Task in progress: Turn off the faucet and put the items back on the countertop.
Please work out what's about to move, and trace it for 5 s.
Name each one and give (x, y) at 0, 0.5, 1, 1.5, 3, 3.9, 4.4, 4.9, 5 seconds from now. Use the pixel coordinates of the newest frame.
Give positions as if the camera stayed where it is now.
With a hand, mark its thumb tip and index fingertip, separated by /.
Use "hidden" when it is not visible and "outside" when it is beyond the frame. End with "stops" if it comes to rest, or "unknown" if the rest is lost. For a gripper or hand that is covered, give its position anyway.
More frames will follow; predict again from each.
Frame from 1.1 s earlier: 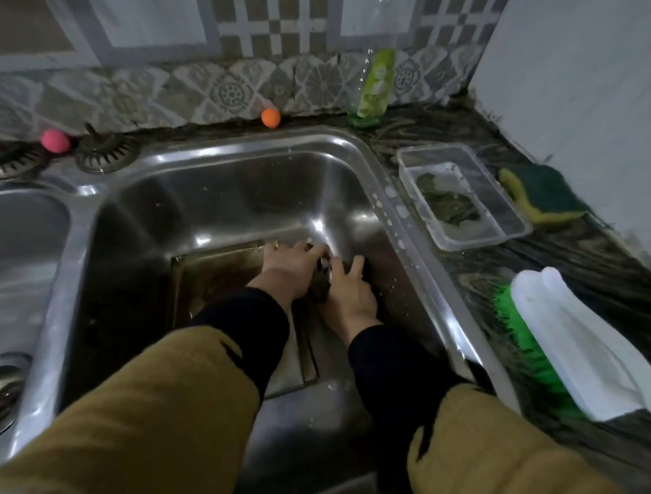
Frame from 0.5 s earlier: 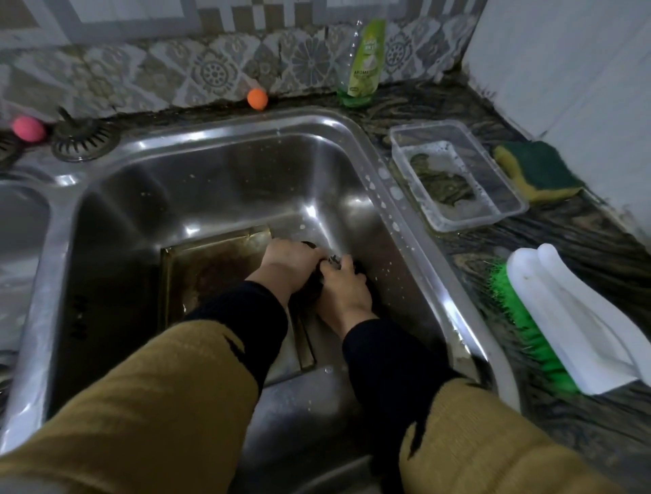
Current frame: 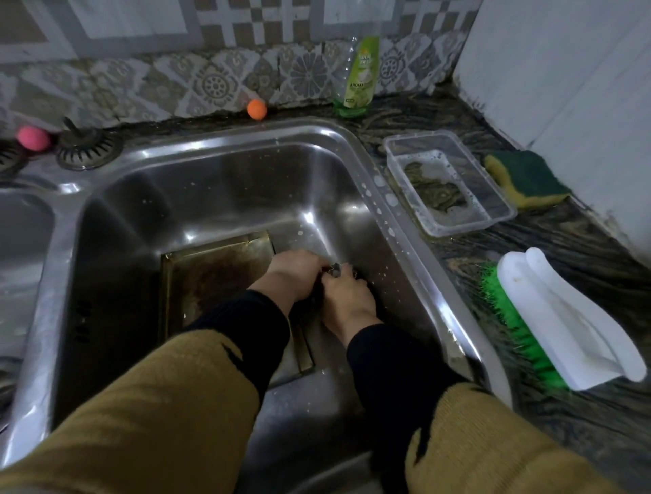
stained metal baking tray: (230, 304) (230, 304) (230, 304) (230, 304) (213, 271) outside hidden hidden hidden
bunch of metal cookie cutters: (328, 274) (281, 233) (234, 307) (238, 317) (215, 267) outside hidden hidden hidden
left hand: (319, 273)/(325, 271) (258, 239)/(265, 228) (216, 304)/(214, 288) (220, 308)/(169, 287) (193, 276)/(129, 230) outside unknown
right hand: (332, 293)/(324, 276) (293, 258)/(271, 230) (241, 342)/(227, 289) (246, 287)/(248, 267) (208, 272)/(234, 213) outside unknown

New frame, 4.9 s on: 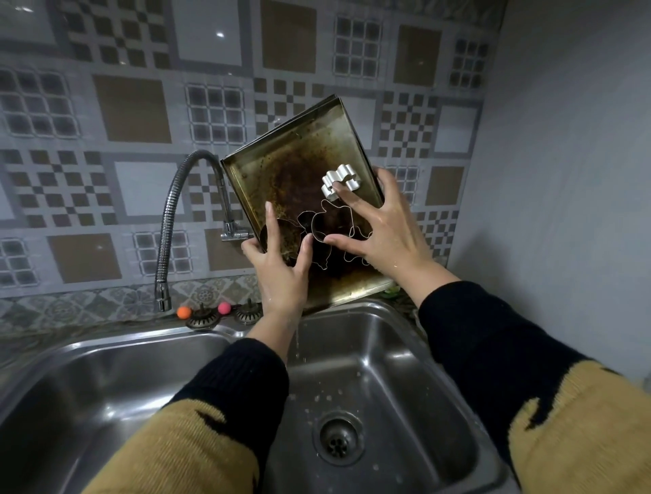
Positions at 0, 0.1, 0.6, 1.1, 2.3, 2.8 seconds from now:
stained metal baking tray: (313, 207) (311, 210) (304, 301) outside outside outside
bunch of metal cookie cutters: (321, 226) (319, 229) (305, 296) outside outside outside
left hand: (310, 233)/(267, 201) (306, 235)/(263, 201) (288, 299)/(245, 261) outside/(106, 482) outside outside
right hand: (329, 235)/(336, 179) (324, 238)/(335, 182) (305, 300)/(328, 258) outside/(240, 435) outside outside

